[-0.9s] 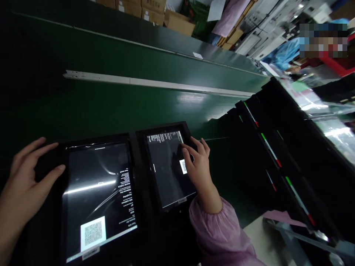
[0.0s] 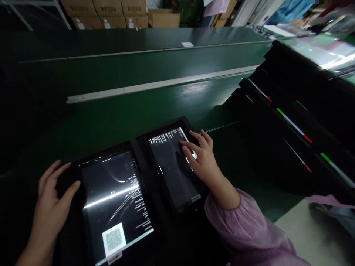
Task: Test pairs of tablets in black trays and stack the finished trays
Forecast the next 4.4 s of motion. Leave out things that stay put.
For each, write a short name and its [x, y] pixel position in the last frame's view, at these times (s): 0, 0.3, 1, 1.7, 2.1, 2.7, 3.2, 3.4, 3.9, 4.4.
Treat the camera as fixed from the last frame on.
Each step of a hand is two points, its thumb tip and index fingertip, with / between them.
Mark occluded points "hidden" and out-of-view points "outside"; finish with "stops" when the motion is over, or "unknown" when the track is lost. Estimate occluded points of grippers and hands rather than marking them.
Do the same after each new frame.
left hand: [79, 177]/[70, 162] [78, 178]/[69, 163] [78, 179]/[70, 163] [80, 178]/[71, 162] [80, 177]/[71, 162] [76, 180]/[68, 166] [73, 182]/[68, 169] [73, 185]/[67, 171] [83, 190]/[68, 172] [77, 190]/[70, 171]
right hand: [184, 147]/[180, 143] [184, 147]/[180, 143] [177, 154]/[175, 144] [184, 153]/[176, 163] [180, 148]/[174, 141] [178, 137]/[172, 149] [182, 136]/[174, 144] [182, 139]/[174, 146] stops

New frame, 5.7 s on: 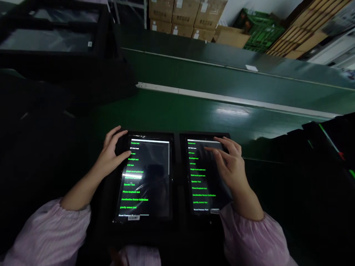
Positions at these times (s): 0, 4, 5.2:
left hand: [131, 149]/[127, 132] [93, 199]/[92, 163] [159, 134]/[152, 113]
right hand: [214, 151]/[205, 149] [234, 177]/[227, 168] [207, 145]/[212, 137]

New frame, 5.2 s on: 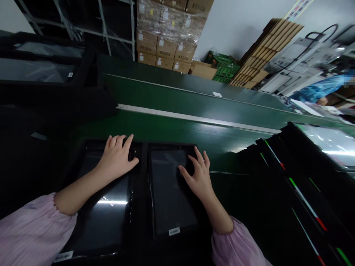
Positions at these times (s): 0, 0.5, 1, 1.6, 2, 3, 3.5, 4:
black tray with two tablets: [142, 198] [142, 198] [151, 209] [154, 198] [154, 197] [158, 191] stops
left hand: [137, 156]/[131, 135] [102, 148]/[94, 131] [53, 214]/[62, 196] [96, 192]/[86, 173] unknown
right hand: [180, 165]/[186, 157] [199, 168]/[202, 158] [217, 199]/[213, 192] [210, 206]/[216, 189] [213, 195]/[214, 190] [209, 189]/[229, 172] [200, 213]/[223, 181] [210, 200]/[232, 183]

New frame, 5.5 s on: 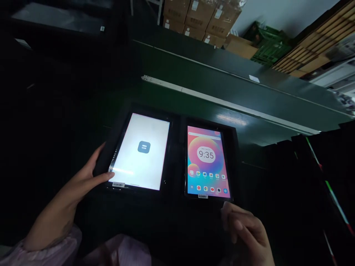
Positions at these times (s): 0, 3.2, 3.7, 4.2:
right hand: [233, 217]/[236, 242] [213, 164]/[203, 158] [236, 155]/[224, 149] [229, 155]/[219, 149]

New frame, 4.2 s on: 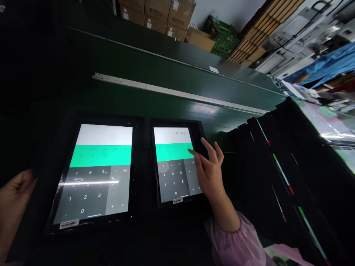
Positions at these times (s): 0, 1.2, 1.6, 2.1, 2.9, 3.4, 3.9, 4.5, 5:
left hand: [49, 172]/[20, 193] [50, 181]/[47, 185] [58, 176]/[65, 161] [81, 177]/[66, 155] [69, 171]/[65, 157] [67, 169]/[60, 154] [81, 143]/[69, 132] [76, 141]/[69, 131] [79, 149]/[69, 133]
right hand: [196, 156]/[187, 151] [132, 162]/[123, 164] [129, 165]/[121, 165] [117, 177]/[109, 174] [128, 164]/[121, 162] [173, 144]/[167, 144] [185, 140]/[175, 138] [164, 157]/[154, 160] [180, 144]/[171, 148]

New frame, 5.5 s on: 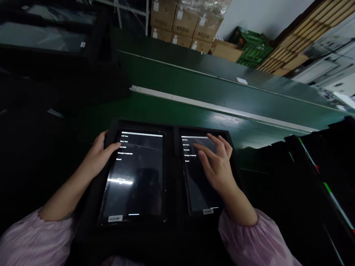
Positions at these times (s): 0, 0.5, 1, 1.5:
left hand: [120, 141]/[113, 131] [124, 135]/[114, 126] [122, 138]/[115, 128] [123, 149]/[114, 128]
right hand: [201, 152]/[194, 146] [207, 150]/[198, 147] [201, 154]/[192, 156] [205, 154]/[196, 156]

